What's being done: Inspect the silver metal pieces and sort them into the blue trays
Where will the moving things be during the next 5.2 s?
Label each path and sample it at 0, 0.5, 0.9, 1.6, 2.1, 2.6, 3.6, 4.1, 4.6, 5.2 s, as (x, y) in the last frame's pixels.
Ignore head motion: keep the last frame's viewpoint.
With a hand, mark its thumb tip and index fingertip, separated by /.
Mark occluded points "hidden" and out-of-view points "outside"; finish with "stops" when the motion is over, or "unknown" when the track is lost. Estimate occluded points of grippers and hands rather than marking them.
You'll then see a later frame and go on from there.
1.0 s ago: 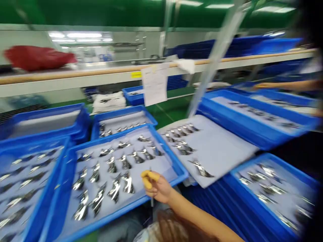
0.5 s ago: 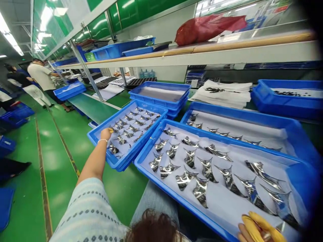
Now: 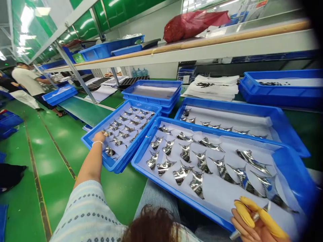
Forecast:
curved silver metal piece: (197, 183) (197, 183) (195, 182) (259, 217) outside outside outside outside (267, 216) (273, 219)
thin silver pen: (251, 220) (255, 226) (259, 231) outside outside hidden hidden hidden outside outside
left hand: (109, 132)/(106, 131) (184, 164)/(184, 162) (199, 173)/(197, 172) (263, 225)/(248, 210) outside outside outside/(252, 238) outside/(251, 236) (252, 216)/(232, 212) (258, 217)/(239, 218)
right hand: (254, 207)/(241, 203) (260, 210)/(243, 203) (266, 216)/(244, 206) (287, 238)/(269, 239) outside outside outside outside outside outside

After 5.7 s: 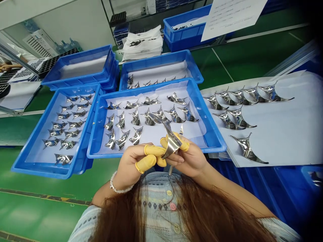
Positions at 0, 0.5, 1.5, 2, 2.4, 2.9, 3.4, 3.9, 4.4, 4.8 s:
curved silver metal piece: (170, 139) (166, 139) (175, 154) (196, 133) (197, 138) (196, 136) (193, 132) stops
curved silver metal piece: (136, 136) (136, 136) (136, 136) (137, 136) (137, 138) (144, 139) (166, 148) (177, 157) (171, 160) (170, 160)
thin silver pen: (176, 151) (190, 143) (212, 146) (189, 131) (183, 128) (180, 126) (186, 138) (201, 168) (201, 176) (209, 173)
left hand: (155, 159)/(164, 154) (151, 154)/(158, 148) (166, 158)/(165, 162) (135, 133)/(137, 129) (134, 134)/(137, 133) (146, 131)/(146, 133) (156, 172)/(158, 151) (166, 180)/(157, 169) (159, 171)/(155, 165) (158, 167)/(156, 163)
right hand: (173, 138)/(172, 145) (177, 145)/(174, 153) (187, 145)/(183, 138) (191, 123)/(192, 125) (187, 129)/(190, 127) (171, 127)/(169, 128) (167, 159)/(166, 159) (171, 169)/(171, 169) (169, 176)/(172, 168) (177, 171)/(174, 166)

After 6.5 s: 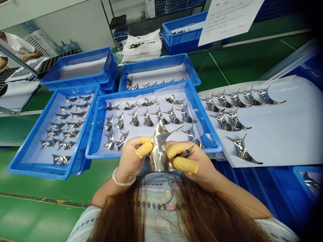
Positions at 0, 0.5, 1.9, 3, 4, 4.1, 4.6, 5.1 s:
curved silver metal piece: (160, 148) (169, 141) (171, 144) (158, 157) (186, 137) (183, 134) (172, 136) (176, 139)
thin silver pen: (188, 152) (179, 152) (189, 146) (205, 167) (183, 134) (183, 134) (171, 138) hidden
left hand: (154, 145)/(154, 150) (151, 153)/(156, 160) (159, 169)/(159, 164) (150, 153)/(152, 153) (131, 133)/(131, 127) (124, 132)/(124, 127) (121, 138)/(121, 133) (119, 136)/(122, 135)
right hand: (171, 164)/(169, 166) (181, 141)/(180, 151) (172, 151)/(167, 154) (177, 152)/(169, 154) (185, 137)/(183, 135) (187, 137)/(185, 136) (178, 139)/(177, 138) (177, 133)/(175, 132)

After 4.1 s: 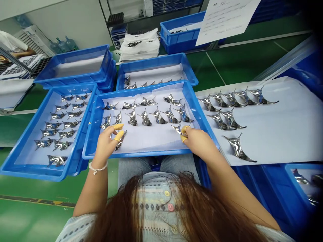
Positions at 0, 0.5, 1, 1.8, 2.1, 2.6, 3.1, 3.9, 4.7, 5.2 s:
curved silver metal piece: (180, 133) (170, 135) (174, 139) (172, 132) stops
curved silver metal piece: (120, 141) (120, 140) (120, 142) (146, 159) (159, 148) (169, 150) (161, 145) (159, 141) (143, 138) (27, 149)
thin silver pen: (180, 134) (169, 137) hidden hidden (178, 147) (192, 158) (188, 155) (185, 144) (167, 143) (169, 145)
left hand: (122, 132)/(122, 126) (119, 138)/(119, 133) (117, 136)/(120, 135) (148, 145)/(147, 144) (152, 145)/(154, 143) (159, 168)/(159, 163) (153, 151)/(152, 152) (147, 140)/(149, 148) (132, 157)/(138, 151) (39, 149)/(38, 152)
right hand: (184, 136)/(182, 135) (176, 139)/(174, 137) (174, 132)/(173, 131) (159, 141)/(150, 143) (165, 158)/(163, 158) (169, 157)/(168, 159) (169, 157)/(163, 156) (171, 151)/(170, 157) (157, 143)/(157, 145) unknown

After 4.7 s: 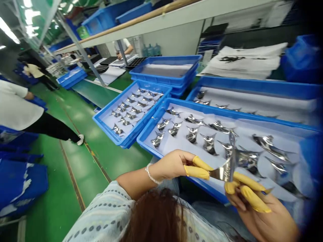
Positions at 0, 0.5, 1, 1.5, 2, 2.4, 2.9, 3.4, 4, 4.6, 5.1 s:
curved silver metal piece: (227, 167) (112, 112) (111, 115) (111, 118) stops
curved silver metal piece: (157, 140) (157, 140) (157, 140) (157, 140) (160, 139) (215, 188) (286, 212) (284, 215) (268, 203) (277, 206) (243, 183)
thin silver pen: (257, 196) (253, 199) (250, 201) (253, 201) (257, 202) (280, 201) outside outside outside outside outside
left hand: (211, 178)/(209, 174) (116, 115)/(114, 116) (116, 116)/(113, 115) (160, 134)/(158, 132) (159, 131)/(158, 132) (237, 176)/(221, 173) (274, 237)/(249, 207) (260, 215)/(240, 196) (248, 203)/(238, 193) (256, 216)/(237, 204) (245, 175)/(219, 173)

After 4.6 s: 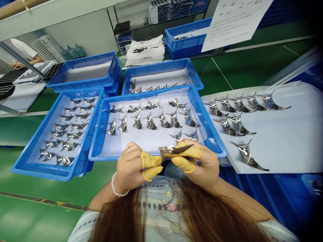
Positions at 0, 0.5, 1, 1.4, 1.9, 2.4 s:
curved silver metal piece: (173, 151) (156, 149) (158, 149) (167, 145) (159, 147) (163, 169)
thin silver pen: (199, 163) (191, 151) (184, 148) (177, 154) (183, 150) (200, 152)
left hand: (163, 169)/(157, 167) (150, 145)/(147, 149) (148, 142)/(146, 152) (150, 157)/(151, 164) (151, 157)/(153, 152) (157, 162)/(157, 161)
right hand: (172, 160)/(169, 161) (172, 157)/(164, 161) (171, 156)/(172, 163) (175, 146)/(173, 154) (169, 156)/(166, 161) (175, 155)/(170, 154)

